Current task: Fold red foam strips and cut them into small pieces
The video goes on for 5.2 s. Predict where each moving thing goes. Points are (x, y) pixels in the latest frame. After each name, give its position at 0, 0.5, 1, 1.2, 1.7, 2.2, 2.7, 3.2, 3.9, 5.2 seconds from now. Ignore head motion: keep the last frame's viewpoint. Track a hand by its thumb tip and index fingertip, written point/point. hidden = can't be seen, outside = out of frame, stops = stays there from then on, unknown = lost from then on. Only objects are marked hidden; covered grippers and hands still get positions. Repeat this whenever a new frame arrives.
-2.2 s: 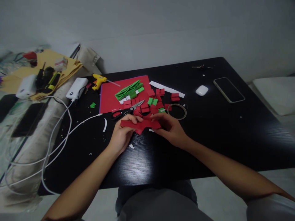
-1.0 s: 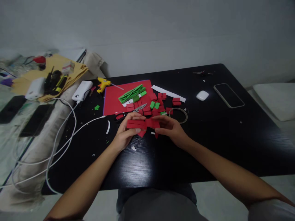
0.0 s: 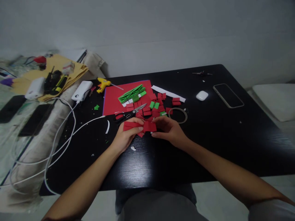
red foam strip: (143, 126) (144, 127) (148, 134) (147, 134) (151, 136) (153, 132) (149, 132) (148, 128) stops
left hand: (144, 128)/(143, 124) (144, 128)/(147, 122) (141, 128)/(149, 123) (143, 129)/(150, 124) (149, 130)/(151, 128) (145, 128)/(146, 127) (145, 128)/(146, 127) (148, 132)/(148, 126) (148, 132)/(148, 127) (148, 132)/(149, 124)
right hand: (152, 137)/(153, 122) (150, 137)/(153, 127) (154, 129)/(152, 126) (155, 128)/(151, 126) (152, 131)/(150, 126) (153, 129)/(150, 121) (154, 125)/(150, 123) stops

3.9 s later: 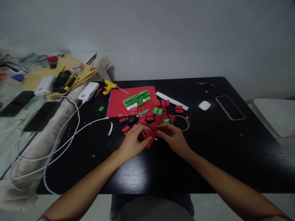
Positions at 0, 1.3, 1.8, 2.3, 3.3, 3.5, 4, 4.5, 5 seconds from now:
red foam strip: (150, 133) (151, 132) (151, 131) (151, 131) (150, 145) stops
left hand: (150, 137)/(150, 131) (150, 136)/(151, 129) (149, 136)/(150, 128) (149, 133)/(151, 130) (151, 136)/(149, 135) stops
right hand: (156, 132)/(156, 128) (157, 132)/(157, 125) (157, 132)/(157, 124) (156, 133)/(156, 125) (155, 137)/(152, 137) (155, 138)/(152, 137) (155, 138)/(151, 136) (154, 138)/(151, 137) (154, 137)/(154, 135)

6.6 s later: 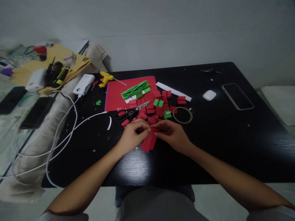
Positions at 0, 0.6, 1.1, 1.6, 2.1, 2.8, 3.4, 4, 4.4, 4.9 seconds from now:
red foam strip: (150, 139) (151, 142) (152, 145) (153, 144) (154, 144) (154, 147) (153, 147) (156, 147) (159, 148) (161, 149)
left hand: (150, 129)/(151, 131) (151, 130)/(152, 133) (149, 134)/(151, 136) (151, 134)/(151, 135) (153, 133)/(153, 135) (146, 138)/(158, 139) (147, 138)/(152, 137) (146, 139)/(153, 135) (149, 139)/(154, 134) (151, 136)/(155, 131)
right hand: (154, 135)/(154, 128) (155, 134)/(152, 131) (154, 136)/(151, 134) (154, 134)/(152, 132) (155, 133)/(153, 130) (155, 133)/(152, 131) (154, 136)/(151, 131) (155, 134)/(153, 131) (154, 135)/(154, 131) (155, 135)/(155, 133)

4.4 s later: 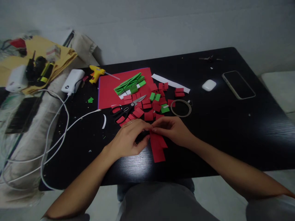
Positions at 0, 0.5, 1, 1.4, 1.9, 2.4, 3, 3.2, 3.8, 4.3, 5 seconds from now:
red foam strip: (157, 145) (159, 145) (160, 144) (161, 146) (160, 145) (157, 144) (155, 139) (155, 140) (152, 137) (147, 137) (142, 141)
left hand: (146, 135)/(152, 130) (148, 133)/(152, 128) (148, 131)/(154, 128) (148, 133)/(154, 130) (149, 132)/(154, 129) (149, 131)/(153, 130) (151, 128)/(151, 131) (151, 129)/(152, 131) (149, 132)/(151, 124) (147, 126)/(148, 124) (152, 131)/(148, 124)
right hand: (151, 131)/(151, 127) (152, 131)/(152, 129) (152, 130)/(153, 126) (153, 132)/(155, 124) (152, 132)/(156, 126) (152, 134)/(152, 129) (154, 128)/(152, 124) (154, 128)/(153, 125) (153, 127)/(154, 123) (153, 128)/(154, 124) (150, 140)/(148, 132)

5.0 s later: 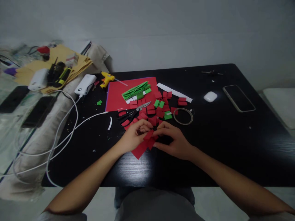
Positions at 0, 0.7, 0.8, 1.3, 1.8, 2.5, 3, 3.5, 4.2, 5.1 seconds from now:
red foam strip: (145, 144) (147, 146) (146, 146) (150, 146) (154, 143) (156, 145) (155, 142) (153, 138) (159, 137) (157, 136)
left hand: (155, 135)/(152, 129) (151, 137)/(152, 131) (150, 137)/(152, 130) (151, 142)/(154, 134) (149, 138)/(157, 135) (147, 140)/(151, 141) (147, 136)/(151, 137) (146, 133)/(150, 135) (148, 129)/(151, 134) (151, 133)/(155, 133)
right hand: (153, 144)/(151, 136) (153, 140)/(151, 133) (153, 140)/(151, 132) (155, 137)/(156, 131) (156, 142)/(157, 142) (156, 144)/(162, 144) (158, 140)/(160, 141) (158, 137)/(156, 135) (161, 135)/(155, 131) (158, 130)/(157, 130)

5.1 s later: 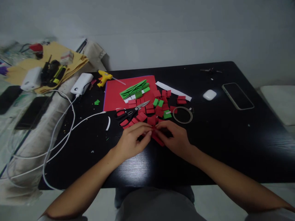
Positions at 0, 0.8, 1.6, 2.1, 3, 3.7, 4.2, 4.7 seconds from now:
red foam strip: (156, 136) (158, 133) (157, 135) (156, 136) (153, 134) (156, 139) (156, 142) (157, 142)
left hand: (151, 132)/(155, 132) (150, 132)/(154, 131) (151, 131)/(155, 131) (149, 132)/(151, 129) (150, 132)/(152, 128) (149, 130)/(150, 124) (150, 131)/(153, 132) (149, 132)/(152, 131)

